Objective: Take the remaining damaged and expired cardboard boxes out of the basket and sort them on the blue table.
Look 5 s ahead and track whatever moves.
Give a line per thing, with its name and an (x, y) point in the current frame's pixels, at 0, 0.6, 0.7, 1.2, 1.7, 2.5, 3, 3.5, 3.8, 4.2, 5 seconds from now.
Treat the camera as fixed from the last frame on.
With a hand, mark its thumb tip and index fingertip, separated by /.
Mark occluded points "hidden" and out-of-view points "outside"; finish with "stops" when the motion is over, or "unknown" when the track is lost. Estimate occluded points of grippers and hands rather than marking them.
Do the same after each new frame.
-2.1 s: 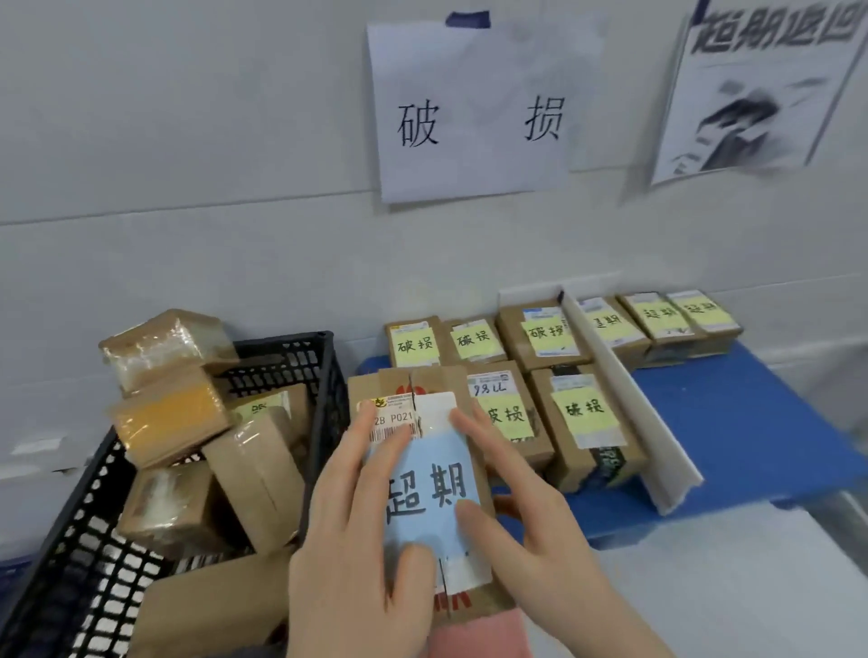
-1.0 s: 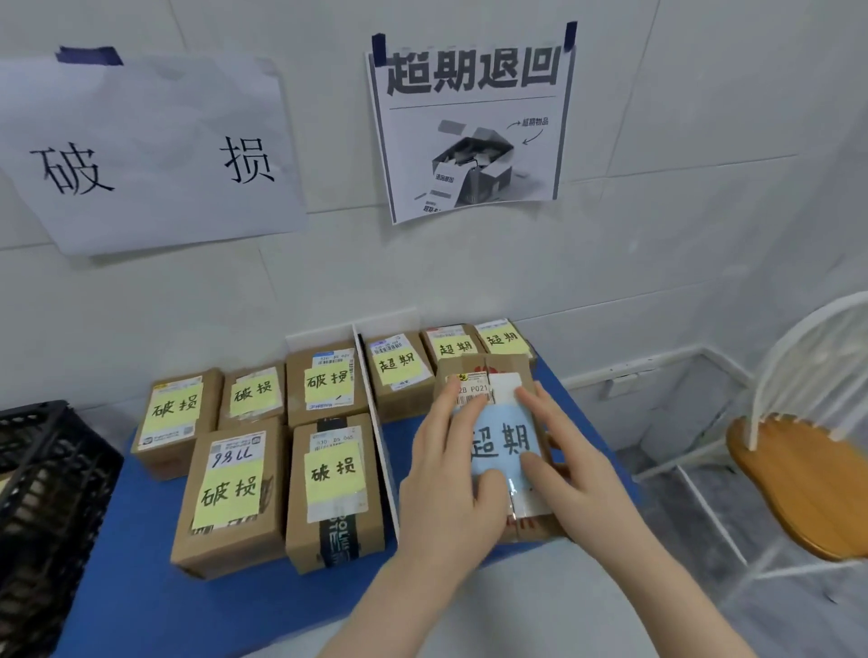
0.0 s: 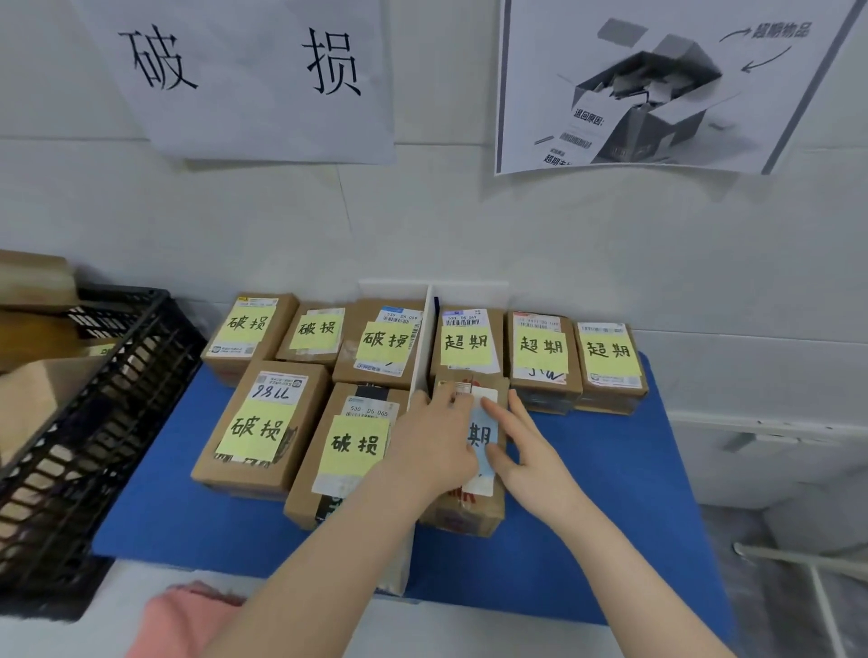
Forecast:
cardboard box with blue note: (468, 450) (462, 443) (462, 441) (459, 434) stops
red-edged cardboard box with yellow note: (34, 281) (34, 281) (34, 281) (34, 281) (34, 281) (32, 290) (53, 295) outside outside outside (167, 439)
left hand: (466, 435)/(469, 389) (438, 403)/(453, 369) (420, 404)/(436, 368) (195, 470)/(214, 419) outside outside outside outside outside outside outside/(53, 436)
right hand: (489, 443)/(483, 395) (487, 422)/(481, 379) (493, 414)/(485, 372) (322, 416)/(291, 377) (51, 476)/(24, 442) outside outside outside outside outside (90, 500)/(99, 427)

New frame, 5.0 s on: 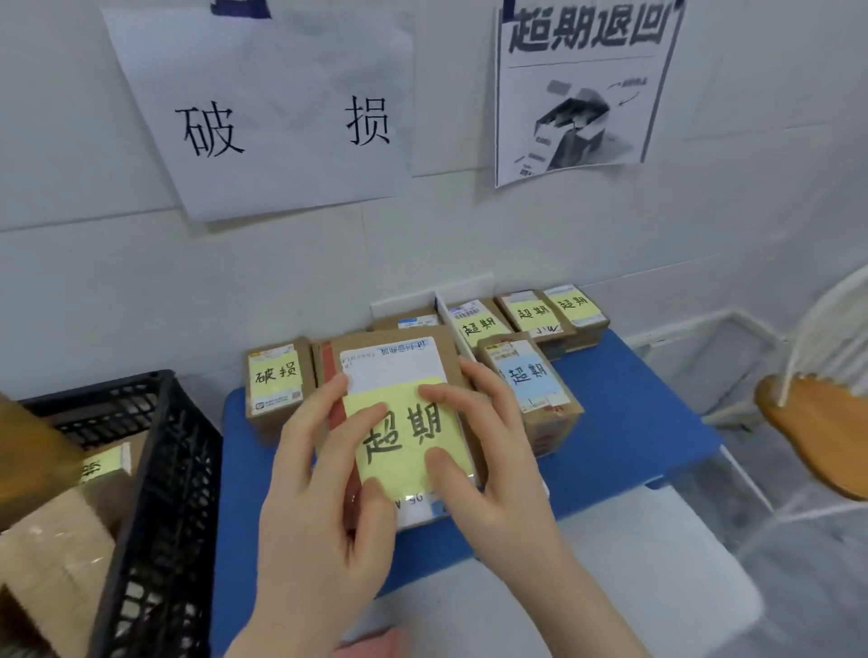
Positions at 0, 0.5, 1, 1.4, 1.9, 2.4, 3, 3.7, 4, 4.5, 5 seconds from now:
red-edged cardboard box with yellow note: (400, 423) (618, 377) (681, 395) (634, 410) (583, 378) (572, 375) (580, 372) stops
cardboard box with orange tape: (33, 461) (33, 461) (33, 461) (33, 461) (33, 461) (33, 461) (33, 461) (33, 461) (33, 461) (18, 455) (121, 440)
left hand: (370, 472)/(390, 411) (622, 406)/(620, 348) (705, 402)/(680, 373) (651, 427)/(629, 404) (584, 407)/(579, 384) (578, 412)/(571, 387) (534, 388)/(527, 356) (199, 610)/(189, 565) (161, 649)/(160, 595) outside outside
right hand: (435, 448)/(422, 392) (673, 397)/(659, 349) (715, 396)/(701, 368) (660, 419)/(647, 387) (606, 390)/(590, 359) (589, 388)/(575, 358) (557, 365)/(536, 340) (275, 527)/(248, 499) (220, 551)/(190, 523) (100, 511)/(77, 482) (13, 449)/outside

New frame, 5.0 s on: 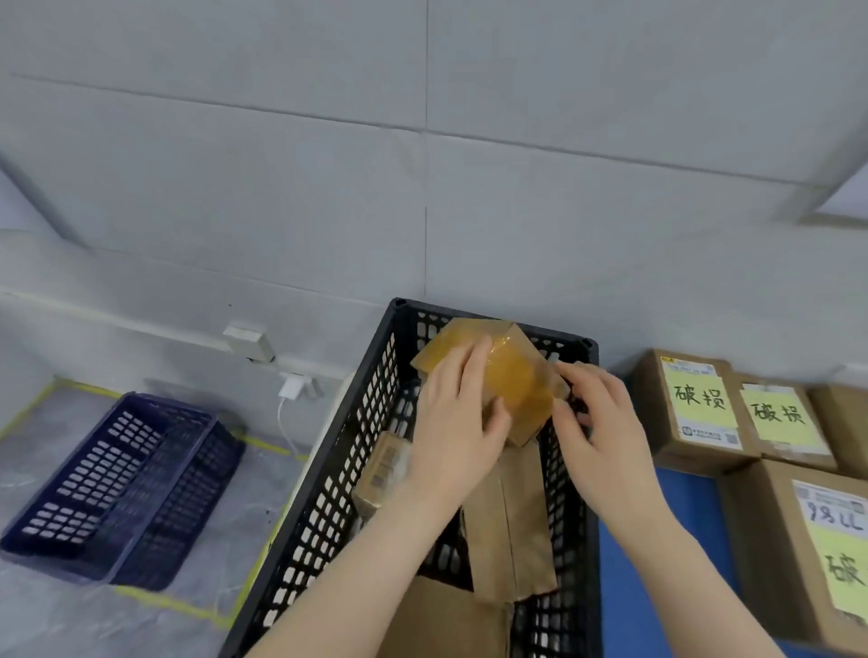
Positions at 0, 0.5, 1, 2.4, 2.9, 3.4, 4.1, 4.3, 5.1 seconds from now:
cardboard box with orange tape: (495, 377) (460, 385) (462, 393) outside hidden outside outside outside outside
left hand: (502, 398)/(486, 336) (404, 364)/(419, 342) (423, 376)/(444, 361) unknown
right hand: (557, 400)/(549, 361) (465, 376)/(446, 368) (473, 364)/(467, 337) unknown

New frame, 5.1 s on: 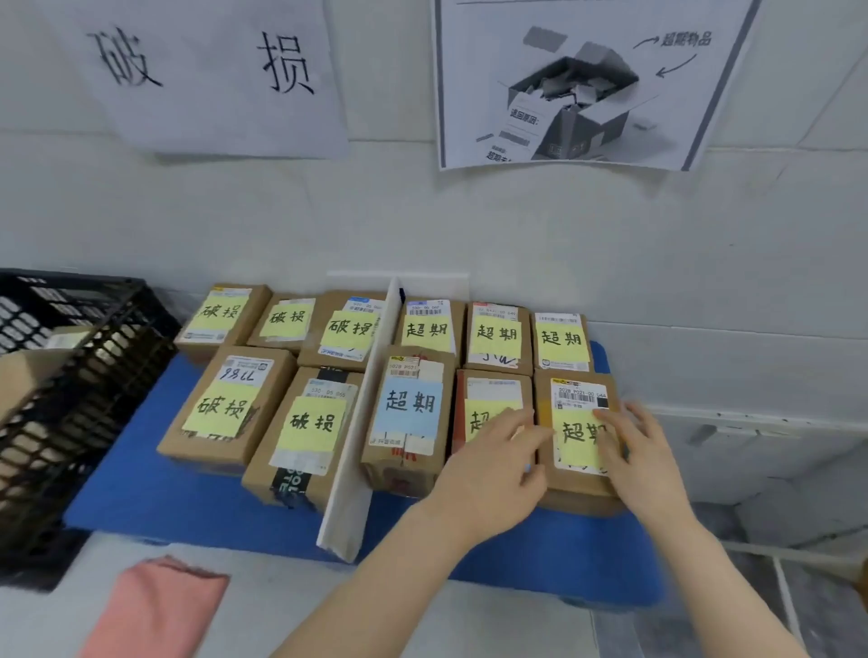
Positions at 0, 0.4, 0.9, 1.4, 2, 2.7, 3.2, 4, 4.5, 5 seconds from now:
long cardboard box with yellow note: (24, 380) (24, 380) (24, 380) (24, 380) (17, 413) (3, 411) (42, 414) (53, 414) (13, 431) (38, 442)
left hand: (540, 459)/(553, 420) (148, 483)/(167, 430) outside outside outside outside outside outside/(27, 361) outside outside
right hand: (606, 431)/(598, 410) (266, 440)/(264, 409) (68, 498)/(78, 456) (0, 435)/(6, 406) outside outside (11, 349)/(14, 342) outside outside outside/(22, 398)

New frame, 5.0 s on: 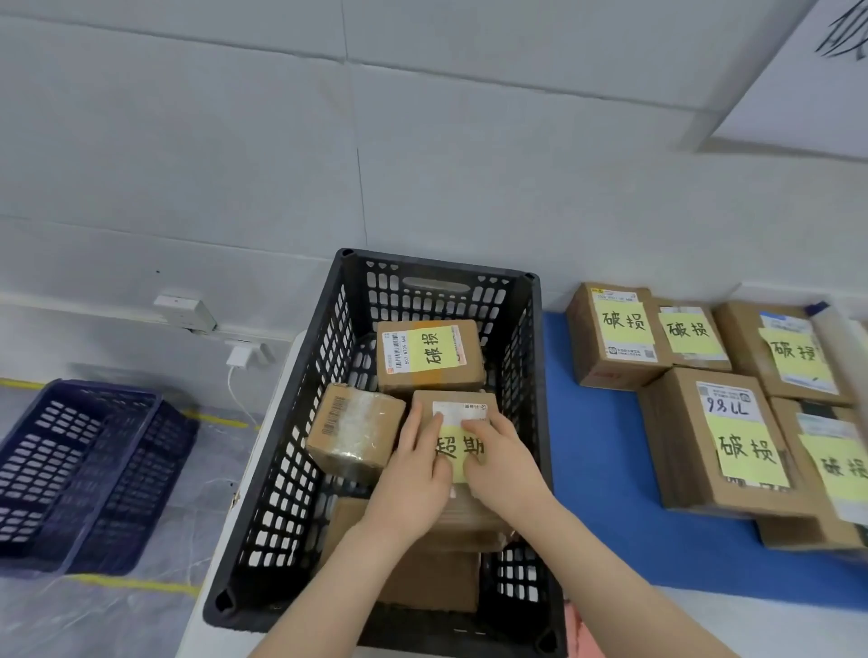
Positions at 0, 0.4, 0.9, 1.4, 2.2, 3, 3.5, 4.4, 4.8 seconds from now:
long cardboard box with yellow note: (458, 464) (456, 452) (550, 425) outside outside outside outside outside outside
left hand: (444, 452)/(438, 408) (452, 446)/(446, 393) (541, 467)/(543, 360) outside outside outside outside outside outside
right hand: (473, 457)/(463, 418) (468, 452)/(454, 408) (582, 456)/(567, 398) outside outside outside outside outside outside

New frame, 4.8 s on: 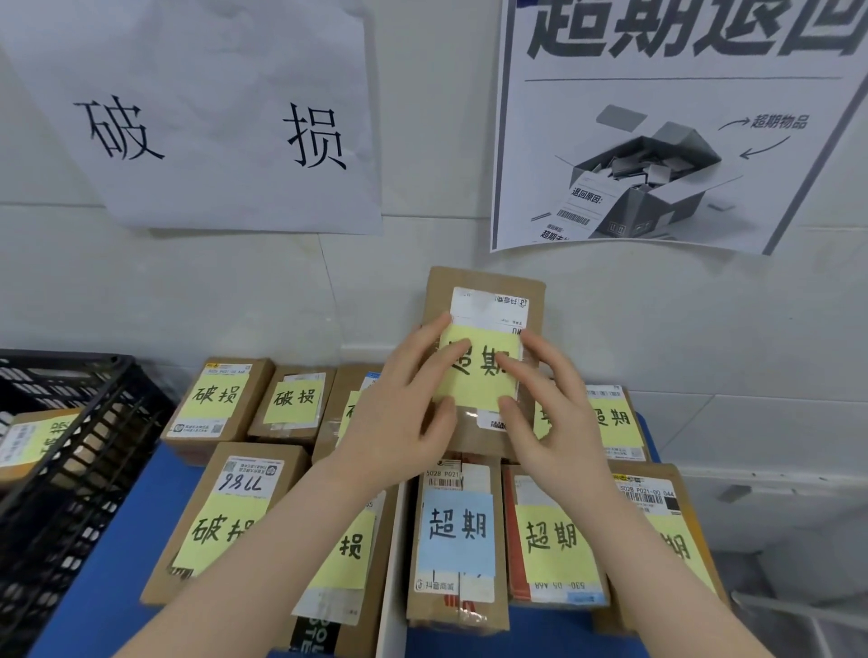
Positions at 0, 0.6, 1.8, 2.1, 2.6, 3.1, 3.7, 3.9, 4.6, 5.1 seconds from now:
cardboard box with blue note: (458, 540) (458, 540) (458, 540) (458, 540) (456, 560) (455, 562) (456, 537) (456, 537) (456, 537) hidden
long cardboard box with yellow note: (480, 361) (469, 402) (462, 400) (464, 390) (464, 390) (464, 390) (464, 390) (464, 390) (464, 390) hidden
left hand: (447, 396)/(465, 342) (439, 426)/(456, 377) (434, 399)/(443, 359) (439, 601)/(444, 520) outside/(439, 614) outside/(453, 624) (352, 633)/(363, 552) outside/(202, 576) outside outside
right hand: (506, 397)/(500, 356) (495, 426)/(486, 388) (492, 399)/(487, 362) (489, 609)/(481, 543) outside/(446, 616) outside/(528, 593) (464, 611)/(444, 541) (292, 636)/(271, 573) outside outside

